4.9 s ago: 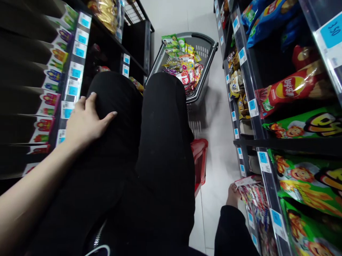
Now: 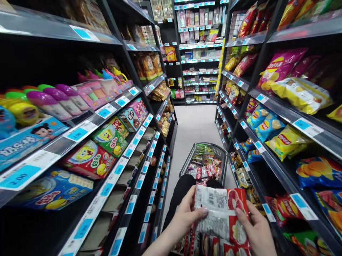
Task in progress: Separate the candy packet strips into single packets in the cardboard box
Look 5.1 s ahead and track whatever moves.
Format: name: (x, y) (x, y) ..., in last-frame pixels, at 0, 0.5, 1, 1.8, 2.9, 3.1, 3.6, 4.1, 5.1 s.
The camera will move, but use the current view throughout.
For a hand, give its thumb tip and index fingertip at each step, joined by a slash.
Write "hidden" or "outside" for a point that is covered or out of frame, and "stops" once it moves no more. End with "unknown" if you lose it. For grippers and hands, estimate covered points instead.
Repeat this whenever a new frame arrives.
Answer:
red and white QQ candy packet: (220, 212) (214, 209) (210, 201) (217, 211) (226, 209) (224, 204) (220, 210) (217, 204) (225, 215)
left hand: (209, 209)/(206, 187) (207, 203)/(211, 198) (200, 206)/(189, 176) (205, 209)/(205, 192) (200, 223)/(210, 202) (209, 217)/(212, 213) (205, 196)/(198, 210) (212, 209)/(215, 193) (209, 208)/(209, 208)
right hand: (237, 205)/(233, 200) (240, 193)/(245, 180) (226, 211)/(232, 186) (238, 218)/(234, 209) (241, 211)/(240, 212) (246, 203)/(244, 214) (241, 204)/(240, 217) (226, 209)/(222, 199) (243, 226)/(240, 209)

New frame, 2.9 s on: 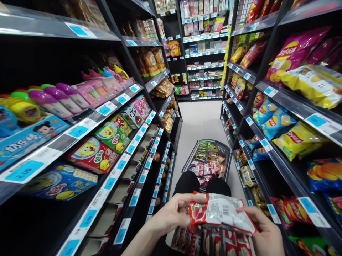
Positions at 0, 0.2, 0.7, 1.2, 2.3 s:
red and white QQ candy packet: (220, 212) (219, 206) (215, 212) (212, 205) (219, 217)
left hand: (190, 225)/(205, 203) (200, 219)/(206, 215) (199, 197)/(192, 210) (205, 211)/(211, 193) (203, 209)/(203, 209)
right hand: (237, 215)/(237, 215) (243, 207)/(241, 217) (239, 207)/(237, 220) (221, 212)/(217, 201) (239, 231)/(236, 213)

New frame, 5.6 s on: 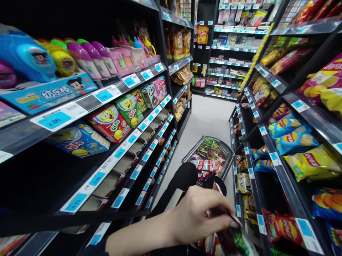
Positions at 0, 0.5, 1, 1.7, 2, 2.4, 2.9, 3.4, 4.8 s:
red and white QQ candy packet: (234, 229) (219, 191) (205, 165) hidden hidden hidden hidden hidden hidden
red and white QQ candy packet: hidden hidden hidden (207, 220) (215, 210) (210, 199) (199, 211) (207, 204) (210, 199)
left hand: (236, 218)/(234, 219) (196, 174)/(194, 184) (188, 226)/(183, 219) (198, 218)/(200, 187) (198, 212)/(200, 178) (198, 208)/(197, 182) (194, 203)/(198, 181) (191, 205)/(195, 181) (189, 198)/(196, 190)

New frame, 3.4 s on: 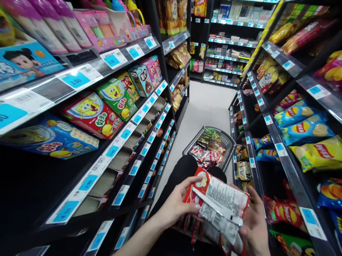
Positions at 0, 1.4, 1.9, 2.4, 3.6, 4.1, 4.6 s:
red and white QQ candy packet: (218, 208) (221, 202) (215, 213) (222, 217) (217, 208) (219, 216) (219, 220)
left hand: (201, 211)/(202, 180) (199, 204)/(206, 192) (203, 199)/(202, 207) (204, 194)/(202, 201) (203, 221)/(198, 176) (208, 213)/(207, 209) (205, 206)/(204, 198)
right hand: (245, 228)/(246, 188) (244, 213)/(241, 206) (239, 206)/(236, 210) (250, 203)/(236, 204) (237, 218)/(238, 208) unknown

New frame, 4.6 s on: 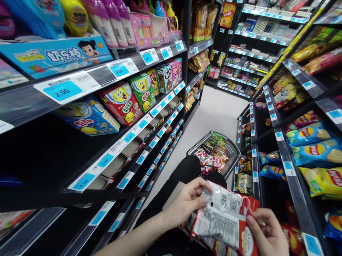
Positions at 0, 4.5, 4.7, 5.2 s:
red and white QQ candy packet: (224, 218) (227, 218) (224, 212) (222, 211)
left hand: (212, 201)/(211, 195) (204, 199)/(206, 181) (217, 202)/(212, 179) (215, 200)/(214, 193)

